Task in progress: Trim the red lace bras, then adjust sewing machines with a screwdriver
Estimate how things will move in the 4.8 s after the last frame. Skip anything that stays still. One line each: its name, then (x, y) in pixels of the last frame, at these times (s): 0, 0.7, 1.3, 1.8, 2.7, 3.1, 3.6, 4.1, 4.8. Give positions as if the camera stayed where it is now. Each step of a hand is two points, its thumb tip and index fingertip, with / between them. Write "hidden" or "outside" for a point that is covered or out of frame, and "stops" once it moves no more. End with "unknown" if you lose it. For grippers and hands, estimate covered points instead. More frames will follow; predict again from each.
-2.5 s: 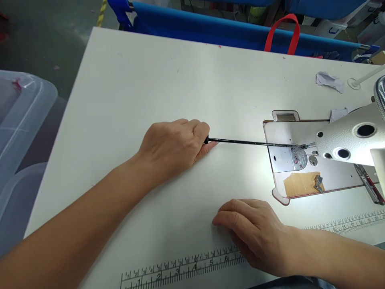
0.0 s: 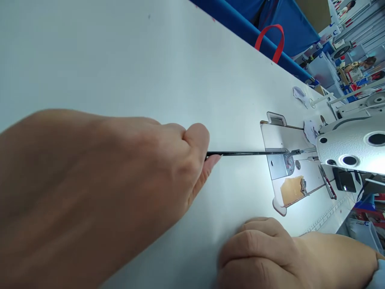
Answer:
long black-handled screwdriver: hidden (228, 154) (228, 153) (230, 153) (236, 154) (238, 152) (237, 152) (237, 146) (239, 147)
right hand: outside/(218, 280) outside/(220, 278) (248, 285)/(221, 279) (251, 284)/(217, 279) (277, 151)/(283, 145) (275, 148)/(297, 155) (275, 146)/(294, 153) (273, 147)/(291, 147) (273, 148)/(291, 146)

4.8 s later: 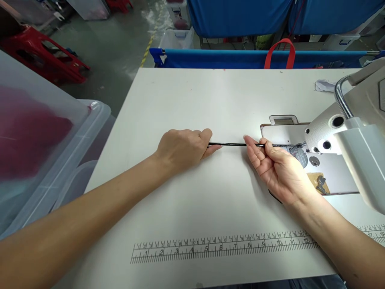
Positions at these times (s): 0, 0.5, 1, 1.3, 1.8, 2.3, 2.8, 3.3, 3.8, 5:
left hand: (216, 144)/(199, 146) (217, 145)/(198, 145) (215, 141)/(200, 141) (209, 140)/(200, 137) (211, 144)/(197, 141) (214, 144)/(196, 143) (213, 145)/(196, 145) (212, 143)/(196, 147) (213, 148)/(196, 147) (211, 153)/(197, 153)

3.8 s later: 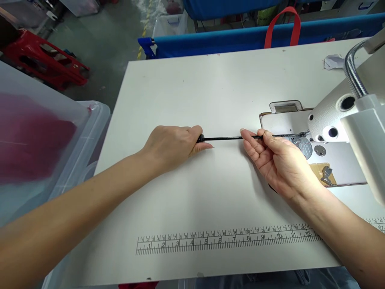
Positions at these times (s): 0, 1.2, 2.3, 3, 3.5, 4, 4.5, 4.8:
left hand: (209, 142)/(193, 142) (208, 148)/(195, 149) (207, 148)/(194, 150) (208, 146)/(196, 149) (206, 142)/(195, 143) (209, 146)/(201, 140) (209, 141)/(196, 138) (210, 138)/(197, 141)

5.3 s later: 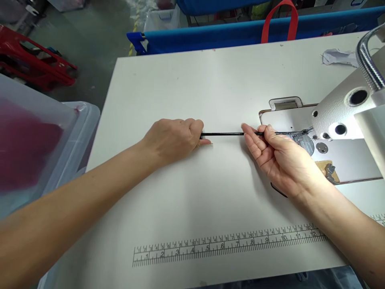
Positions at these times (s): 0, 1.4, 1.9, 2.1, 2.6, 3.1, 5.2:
long black-handled screwdriver: (229, 134) hidden (208, 219) (216, 245) (229, 188) (185, 207) hidden

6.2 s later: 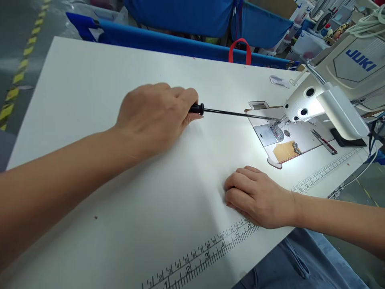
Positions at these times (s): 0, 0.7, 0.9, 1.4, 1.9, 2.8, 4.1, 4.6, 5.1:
long black-handled screwdriver: (220, 112) (221, 121) (222, 121) (222, 121) (221, 122) (226, 124) (226, 121) (226, 119) (225, 117)
left hand: (197, 111)/(188, 108) (201, 123)/(195, 122) (202, 122)/(196, 122) (203, 122)/(197, 122) (201, 123)/(193, 122) (199, 126)/(190, 126) (201, 123)/(195, 123) (202, 115)/(193, 119) (201, 115)/(194, 118)
right hand: (227, 198)/(228, 202) (229, 198)/(229, 201) (230, 196)/(228, 201) (231, 195)/(228, 202) (235, 194)/(229, 202) (252, 124)/(255, 116) (252, 120)/(256, 114) stops

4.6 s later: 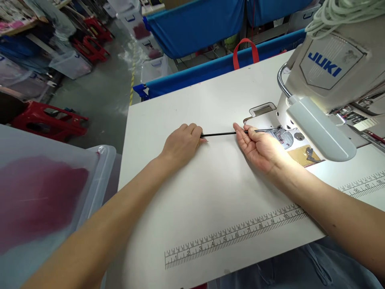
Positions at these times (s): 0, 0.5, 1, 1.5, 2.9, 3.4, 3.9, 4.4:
long black-handled screwdriver: (222, 134) (221, 132) (220, 133) (221, 137) (220, 136) (221, 134) (212, 162) (194, 174)
left hand: (202, 135)/(198, 139) (202, 135)/(199, 137) (203, 136)/(198, 138) (203, 140)/(197, 142) (204, 143)/(195, 145) (205, 142)/(198, 145) (194, 170)/(194, 168) (185, 184)/(187, 183)
right hand: (248, 131)/(249, 122) (247, 130)/(248, 123) (247, 131)/(245, 124) (248, 132)/(245, 127) (247, 130)/(246, 128) (247, 129)/(246, 126) (243, 140)/(239, 151) (224, 191)/(221, 176)

